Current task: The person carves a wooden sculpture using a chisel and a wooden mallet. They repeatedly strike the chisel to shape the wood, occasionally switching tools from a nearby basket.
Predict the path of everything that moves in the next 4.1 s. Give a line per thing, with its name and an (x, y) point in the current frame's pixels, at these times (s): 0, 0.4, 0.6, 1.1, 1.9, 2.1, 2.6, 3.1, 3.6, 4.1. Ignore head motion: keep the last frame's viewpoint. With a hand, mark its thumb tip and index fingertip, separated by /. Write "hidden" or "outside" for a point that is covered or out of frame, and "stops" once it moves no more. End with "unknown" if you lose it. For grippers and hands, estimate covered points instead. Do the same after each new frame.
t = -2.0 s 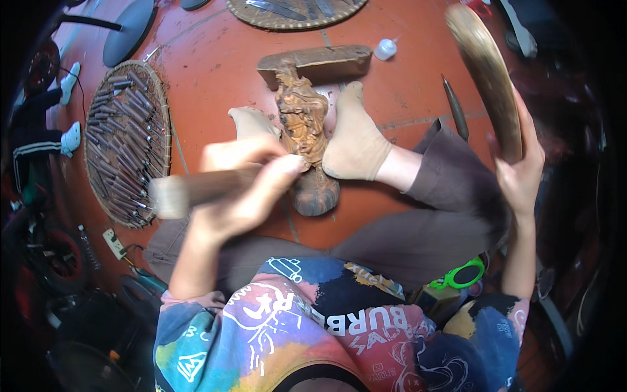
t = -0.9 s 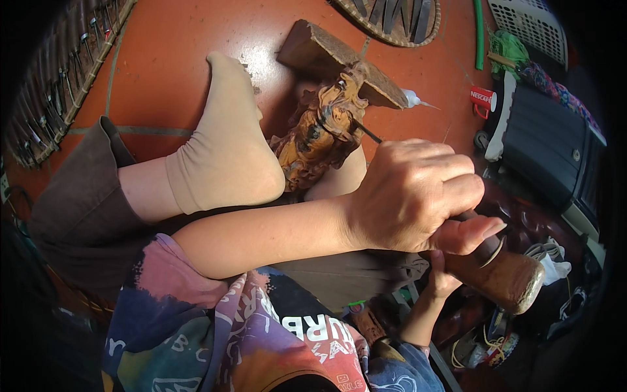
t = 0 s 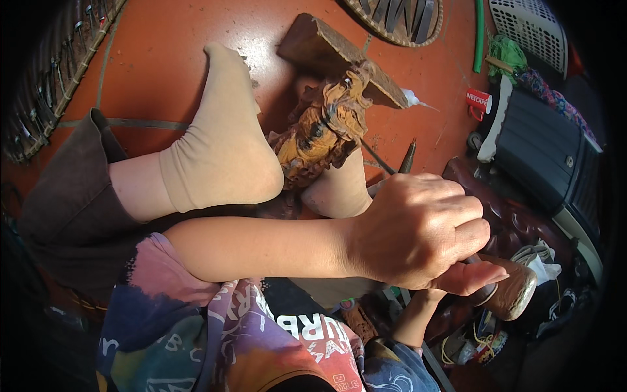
long curved wooden mallet: (495, 284) (481, 280) (488, 285) (481, 288) (431, 226) (411, 226) (399, 214) (399, 215) (450, 202) (457, 222)
chisel with thick dark wooden handle: (441, 235) (442, 213) (439, 220) (449, 228) (456, 247) (456, 193) (416, 126) (424, 141) (379, 133) hidden
left hand: (491, 269)/(454, 241) (484, 238)/(444, 215) (483, 248)/(437, 220) (476, 237)/(438, 213) (489, 211)/(434, 267) unknown
right hand: (427, 258)/(494, 239) (423, 250)/(495, 237) (423, 263)/(476, 240) (461, 253)/(475, 250) (402, 252)/(411, 233) (393, 242)/(395, 221) (380, 231)/(383, 213) (380, 230)/(382, 212) (430, 231)/(459, 206) (449, 227)/(477, 217)

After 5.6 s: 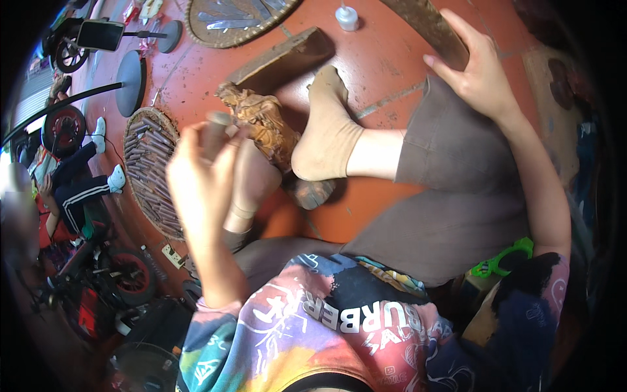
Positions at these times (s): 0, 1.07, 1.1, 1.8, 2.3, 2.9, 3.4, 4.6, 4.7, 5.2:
long curved wooden mallet: (431, 27) (402, 43) (401, 42) (459, 56) (455, 77) (459, 67) (459, 68) (152, 122) (139, 138) (242, 70)
chisel with thick dark wooden handle: (218, 137) (250, 119) (248, 120) (139, 197) (154, 192) (166, 168) (171, 165) hidden hidden (158, 170)
left hand: (241, 137)/(210, 132) (280, 135)/(265, 124) (280, 136)/(264, 128) (111, 206)/(131, 174) (126, 191)/(163, 208) (137, 162)/(174, 181) (142, 162)/(178, 177) (183, 146)/(204, 108) (184, 149)/(201, 109) (132, 155)/(159, 166)
right hand: (429, 53)/(428, 14) (426, 82)/(433, 54) (426, 82)/(433, 54) (417, 78)/(421, 53) (406, 96)/(408, 70) (408, 87)/(411, 59) (406, 86)/(408, 60) (179, 20)/(85, 57) (155, 7)/(65, 60) (467, 102)/outside

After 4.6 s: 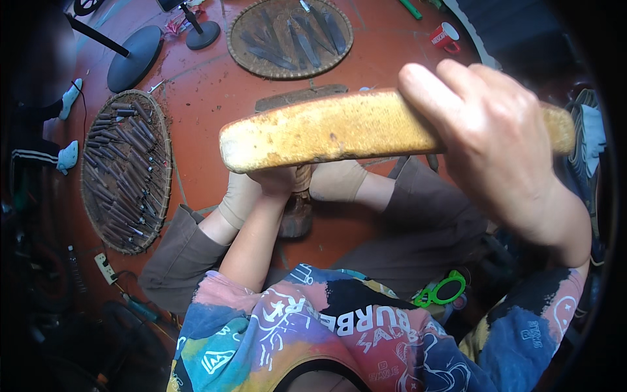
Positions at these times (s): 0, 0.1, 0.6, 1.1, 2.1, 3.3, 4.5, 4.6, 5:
long curved wooden mallet: (377, 124) (363, 125) (372, 120) (424, 221) (428, 215) (433, 211) (434, 213) (427, 216) (426, 220)
chisel with thick dark wooden handle: hidden hidden (235, 151) (310, 217) (142, 171) hidden hidden hidden hidden
left hand: (231, 143)/(259, 119) (229, 146)/(252, 119) (205, 123)/(246, 147) (316, 223)/(313, 212) (142, 166)/(134, 173) (120, 246)/(121, 245) (126, 240)/(126, 240) (121, 248)/(120, 249) (123, 238)/(121, 240)
right hand: (438, 117)/(417, 86) (444, 113)/(418, 76) (458, 166)/(448, 126) (421, 230)/(414, 222) (434, 212)/(421, 210) (438, 207)/(423, 205) (438, 209)/(424, 206) (431, 207)/(417, 206) (427, 217)/(415, 215)

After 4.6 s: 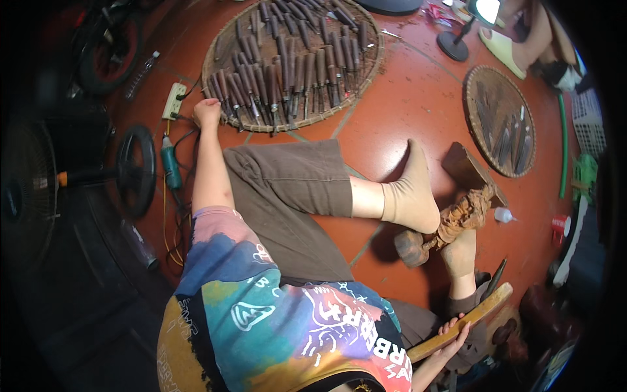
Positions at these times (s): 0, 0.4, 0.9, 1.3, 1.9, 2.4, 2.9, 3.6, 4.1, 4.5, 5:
slim chisel with dark handle: hidden hidden hidden hidden hidden hidden hidden hidden hidden (257, 79) (298, 73)
left hand: (215, 104)/(213, 103) (222, 98)/(218, 98) (225, 99)/(218, 95) (256, 88)/(255, 88) (296, 101)/(285, 107) (346, 74)/(337, 80) (325, 87)/(325, 91) (324, 90)/(318, 93) (257, 94)/(256, 101) (265, 76)/(264, 83) (304, 69)/(305, 77)

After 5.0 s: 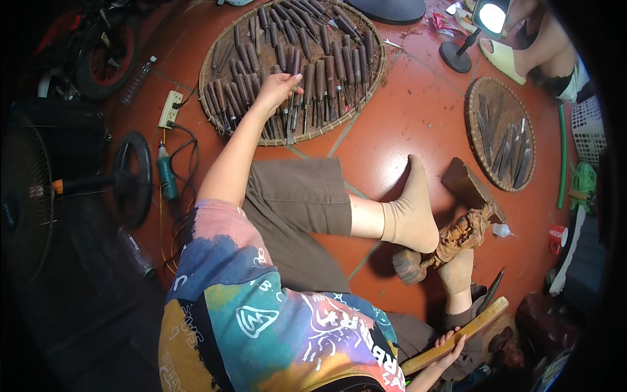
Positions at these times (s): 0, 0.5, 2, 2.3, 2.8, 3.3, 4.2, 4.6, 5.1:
long curved wooden mallet: (458, 338) (458, 338) (460, 337) (459, 338) (459, 338) (459, 337) (461, 327) (478, 337) (508, 334)
flat chisel with brown handle: hidden hidden hidden hidden hidden (213, 120) (211, 106) (192, 96) (490, 308)
left hand: (301, 77)/(301, 85) (310, 86)/(307, 91) (213, 94)/(216, 94) (208, 99)/(211, 99) (218, 103)/(220, 102) (214, 109)/(215, 114) (222, 108)/(215, 106) (216, 107)/(212, 108) (484, 320)/(501, 304)
right hand: (466, 336)/(459, 328) (467, 336)/(460, 328) (467, 336)/(460, 326) (466, 336)/(460, 327) (467, 336)/(460, 328) (466, 335)/(459, 326) (457, 329)/(451, 322) (484, 342)/(480, 324) (504, 302)/(515, 308)

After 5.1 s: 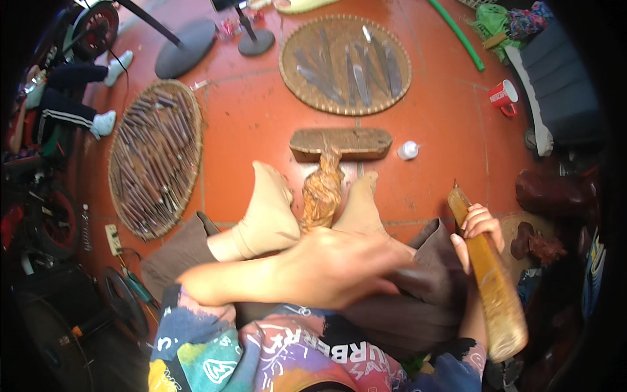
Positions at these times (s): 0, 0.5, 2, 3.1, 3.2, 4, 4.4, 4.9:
long curved wooden mallet: (488, 269) (471, 276) (485, 269) (492, 241) (492, 241) (496, 261) (501, 228) (501, 229)
flat chisel with brown handle: (387, 274) (407, 254) (401, 232) (404, 236) (404, 235) (407, 215) (407, 202) (403, 194)
left hand: (389, 293)/(404, 261) (430, 286)/(435, 261) (426, 259)/(417, 235) (428, 273)/(410, 244) (428, 272)/(410, 242) (439, 241)/(418, 216) (436, 219)/(424, 201) (439, 202)/(425, 189)
right hand: (457, 234)/(474, 234) (438, 243)/(454, 241) (460, 232)/(471, 235) (455, 227)/(468, 226) (455, 227)/(469, 225) (453, 228)/(464, 220) (458, 225)/(470, 215) (466, 223)/(475, 214)

